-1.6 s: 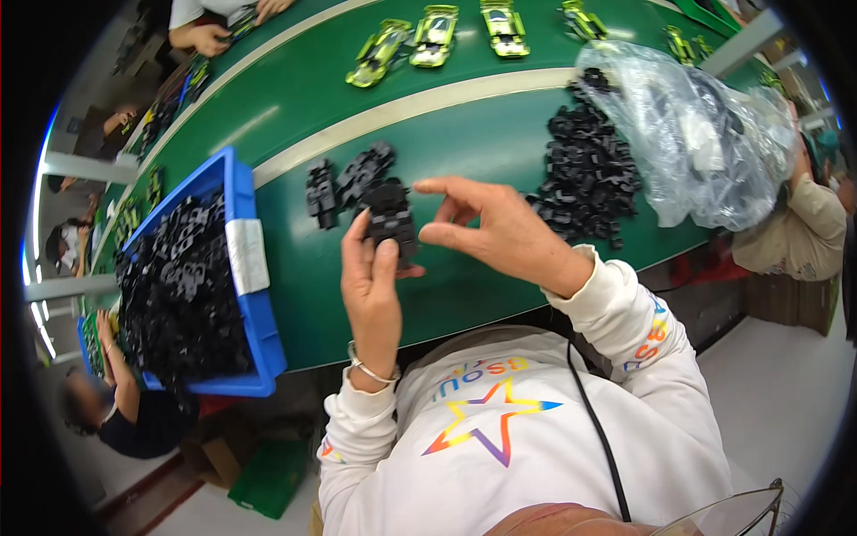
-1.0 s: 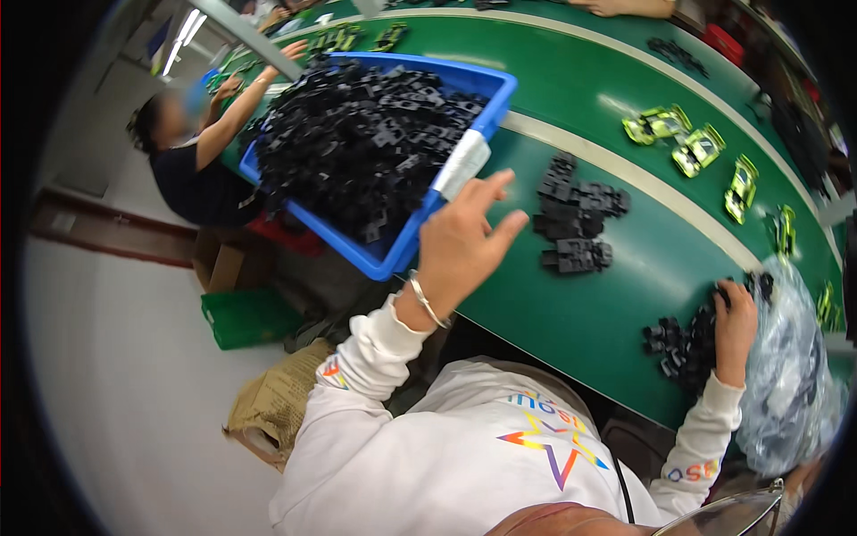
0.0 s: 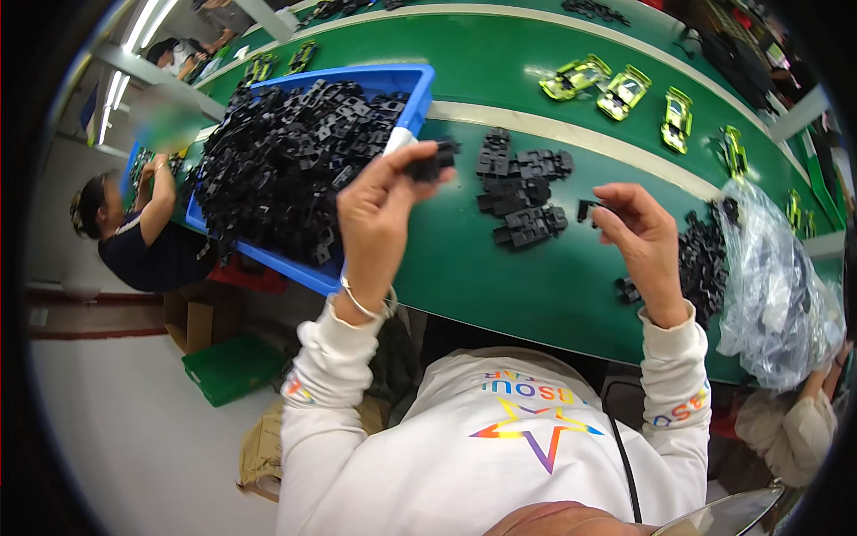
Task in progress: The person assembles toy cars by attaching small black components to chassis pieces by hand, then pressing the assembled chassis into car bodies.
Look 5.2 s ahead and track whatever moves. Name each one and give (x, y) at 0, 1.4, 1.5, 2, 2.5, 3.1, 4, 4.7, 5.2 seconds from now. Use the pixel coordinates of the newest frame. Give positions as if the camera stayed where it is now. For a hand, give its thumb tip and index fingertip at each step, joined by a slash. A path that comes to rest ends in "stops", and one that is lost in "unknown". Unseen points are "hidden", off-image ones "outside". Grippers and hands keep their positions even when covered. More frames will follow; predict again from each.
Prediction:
black toy car chassis: (431, 162) (543, 218) (543, 218) (547, 211) (540, 216) (533, 217) (546, 214) (496, 172) (525, 189)
small black seat piece: (588, 210) (547, 217) (545, 218) (545, 227) (539, 230) (535, 228) hidden (593, 272) (593, 272)
left hand: (418, 174)/(431, 147) (546, 243)/(529, 196) (545, 242)/(532, 200) (541, 236)/(530, 213) (537, 237)/(523, 219) (536, 238)/(515, 223) (548, 222)/(533, 196) (496, 193)/(496, 183) (519, 205)/(520, 194)
right hand: (595, 211)/(595, 193) (563, 231)/(566, 220) (562, 234)/(565, 223) (560, 239)/(561, 212) (553, 241)/(555, 218) (552, 234)/(551, 215) (584, 222)/(589, 216) (684, 218)/(689, 210) (686, 208)/(688, 194)

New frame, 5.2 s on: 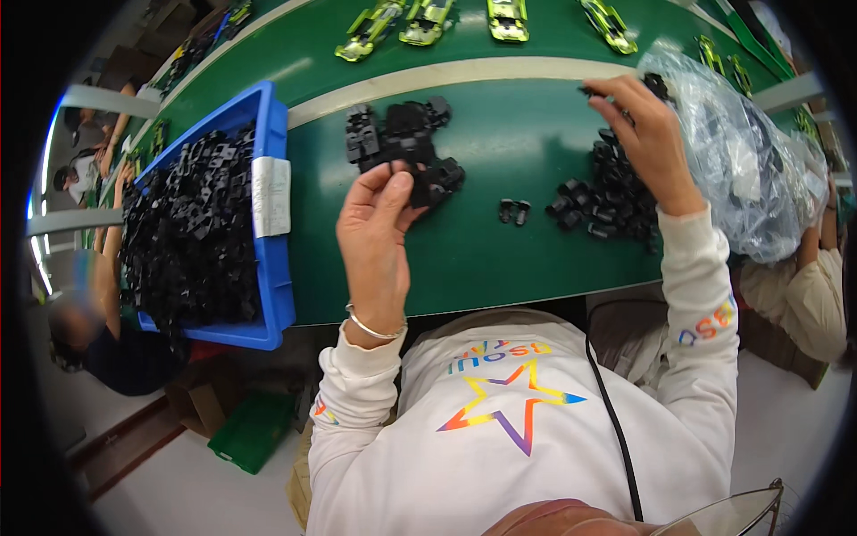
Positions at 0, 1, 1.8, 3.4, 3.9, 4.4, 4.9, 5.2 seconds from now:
black toy car chassis: (408, 154) (425, 148) (420, 166) (349, 173) stops
black toy car chassis: hidden hidden hidden hidden (174, 196) (342, 171) (454, 152) (435, 168)
small black seat piece: (592, 91) (423, 171) (420, 183) hidden hidden hidden hidden hidden
small black seat piece: hidden hidden hidden hidden hidden (614, 113) (523, 124) (429, 176)
left hand: (397, 179)/(395, 166) (416, 193)/(398, 173) (415, 195)/(401, 190) (244, 183)/(233, 188) (176, 200)/(172, 193) (321, 180)/(354, 144) (444, 179)/(439, 158) (448, 195)/(410, 152)
right hand: (597, 103)/(594, 85) (447, 168)/(451, 139) (429, 182)/(433, 162) (629, 134)/(624, 121) (628, 121)/(620, 104) (615, 119)/(616, 111) (533, 127)/(529, 109) (455, 186)/(449, 164)

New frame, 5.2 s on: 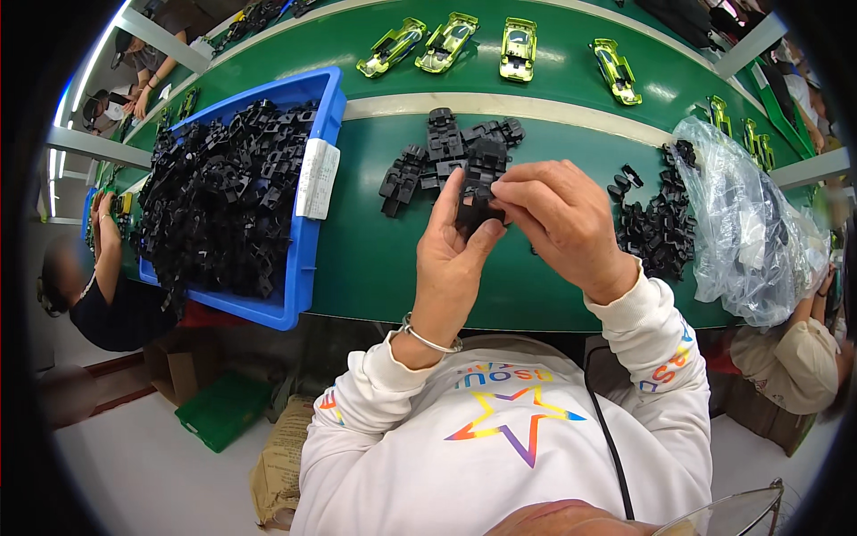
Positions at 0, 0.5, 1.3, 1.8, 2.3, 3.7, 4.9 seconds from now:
black toy car chassis: (479, 190) (484, 182) (483, 184) (483, 184) (376, 237) (393, 209) (393, 209)
small black seat piece: hidden hidden hidden hidden hidden (609, 162) (491, 202)
left hand: (498, 218)/(466, 171) (491, 218)/(471, 180) (469, 215)/(453, 170) (467, 208)/(459, 172) (355, 243)/(354, 223) (267, 170)/(278, 140) (470, 219)/(460, 193)
right hand: (508, 211)/(510, 190) (510, 218)/(502, 190) (492, 213)/(486, 190) (491, 209)/(482, 185) (628, 175)/(631, 153) (608, 164)/(607, 148) (509, 207)/(498, 194)

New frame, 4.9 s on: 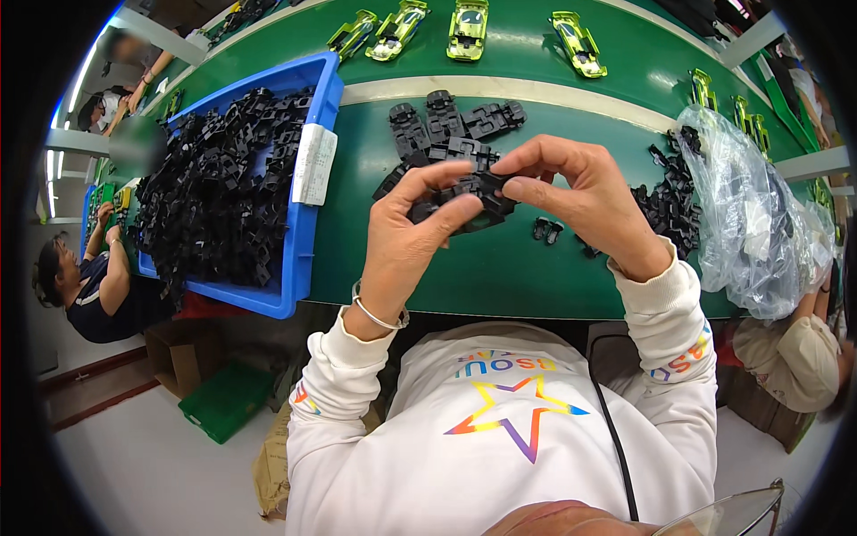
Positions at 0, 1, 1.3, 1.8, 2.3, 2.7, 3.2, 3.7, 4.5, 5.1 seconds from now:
black toy car chassis: (466, 201) (480, 196) (485, 200) (497, 199) (501, 199) (579, 139) (603, 151) (614, 157) stops
small black seat piece: (493, 182) (472, 191) (476, 197) (486, 196) (490, 197) hidden hidden hidden hidden hidden
lime green toy car body: (351, 35) (351, 35) (351, 35) (351, 35) (351, 35) (351, 35) (339, 40) (361, 27) (349, 27) (365, 16)
lime green toy car body: (398, 29) (398, 29) (398, 29) (398, 29) (398, 29) (398, 29) (364, 37) (387, 33) (377, 40) (397, 36)
lime green toy car body: (467, 29) (467, 29) (467, 29) (467, 29) (467, 29) (467, 29) (467, 29) (467, 29) (467, 29) (432, 25)
lime green toy car body: (577, 44) (577, 44) (577, 44) (577, 44) (577, 44) (577, 44) (577, 44) (577, 44) (635, 41) (630, 50)
left hand: (471, 200)/(461, 174) (442, 158)/(448, 153) (454, 159)/(462, 156) (463, 157)/(470, 154) (473, 157)/(480, 154) (405, 17)/(388, 9) (351, 49)/(327, 47) (378, 36)/(350, 43) (363, 40)/(341, 39) (386, 37)/(359, 29)
right hand: (511, 187)/(501, 174) (503, 187)/(486, 166) (503, 193)/(489, 175) (508, 209)/(492, 171) (512, 191)/(493, 175) (599, 132)/(589, 123) (619, 142)/(615, 142) (589, 76)/(589, 56) (626, 61)/(642, 36) (432, 27)/(438, 15)

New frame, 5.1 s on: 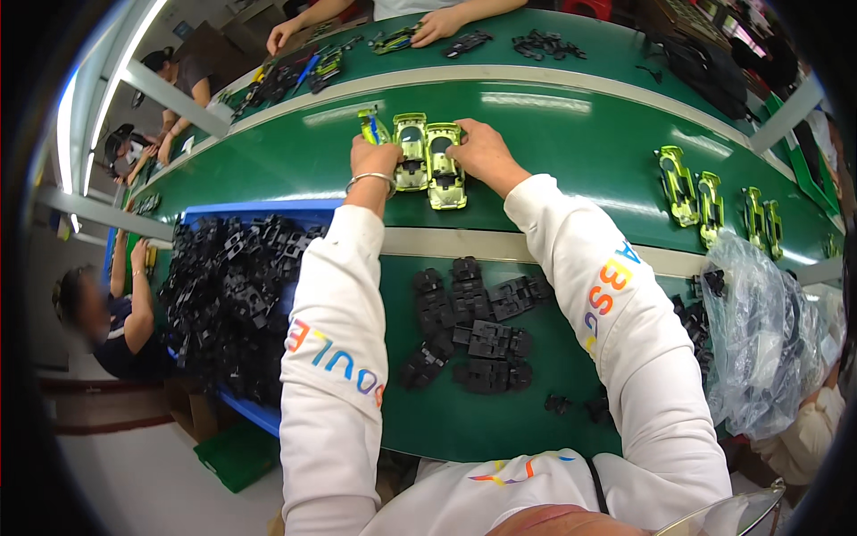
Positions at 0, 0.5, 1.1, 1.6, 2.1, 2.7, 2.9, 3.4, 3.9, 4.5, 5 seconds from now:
black toy car chassis: (626, 319) (626, 319) (626, 319) (622, 314) (519, 352) stops
lime green toy car body: (375, 141) (522, 152) (507, 217) (488, 379) (513, 366) stops
lime green toy car body: (411, 151) (549, 170) (567, 190) stops
lime green toy car body: (446, 166) (597, 187) (605, 199) stops
left hand: (399, 156)/(372, 141) (537, 167)/(516, 147) (500, 180)/(497, 185) (472, 342)/(489, 330) (506, 380)/(495, 326) (522, 383)/(496, 317) (525, 383)/(496, 319) (526, 390)/(494, 322) (530, 390)/(489, 322) (529, 392)/(490, 321) (531, 396)/(496, 320)
right hand: (447, 152)/(454, 131) (600, 167)/(596, 144) (652, 240)/(648, 207) (632, 336)/(634, 295) (519, 386)/(540, 362) (523, 382)/(545, 356) (523, 387)/(544, 359) (527, 390)/(552, 378) (527, 384)/(550, 375) (526, 392)/(536, 362) (530, 391)/(538, 365)

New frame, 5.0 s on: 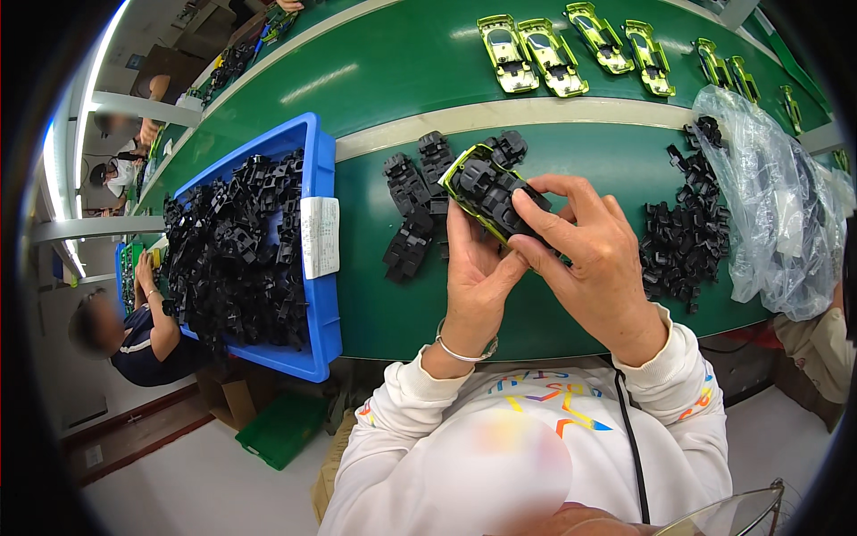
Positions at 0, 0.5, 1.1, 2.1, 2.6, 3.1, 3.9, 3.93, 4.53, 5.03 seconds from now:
black toy car chassis: (499, 200) (494, 202) (504, 209) (496, 214) (495, 215) (492, 219) (490, 224) (489, 224) (489, 215) (499, 159)
lime green toy car body: (495, 202) (493, 206) (504, 214) (496, 223) (495, 219) (492, 223) (492, 234) (491, 234) (495, 233) (502, 176)
left hand: (528, 250)/(475, 175) (475, 216)/(479, 191) (500, 222)/(498, 197) (470, 224)/(482, 187) (475, 226)/(477, 183) (471, 232)/(474, 187) (473, 243)/(460, 196) (472, 243)/(460, 196) (489, 238)/(475, 192) (493, 163)/(481, 121)
right hand: (525, 243)/(525, 206) (522, 251)/(514, 211) (534, 259)/(524, 216) (527, 259)/(510, 209) (526, 272)/(516, 217) (520, 274)/(509, 219) (525, 274)/(513, 225) (527, 272)/(514, 224) (552, 260)/(509, 223) (518, 171)/(510, 137)

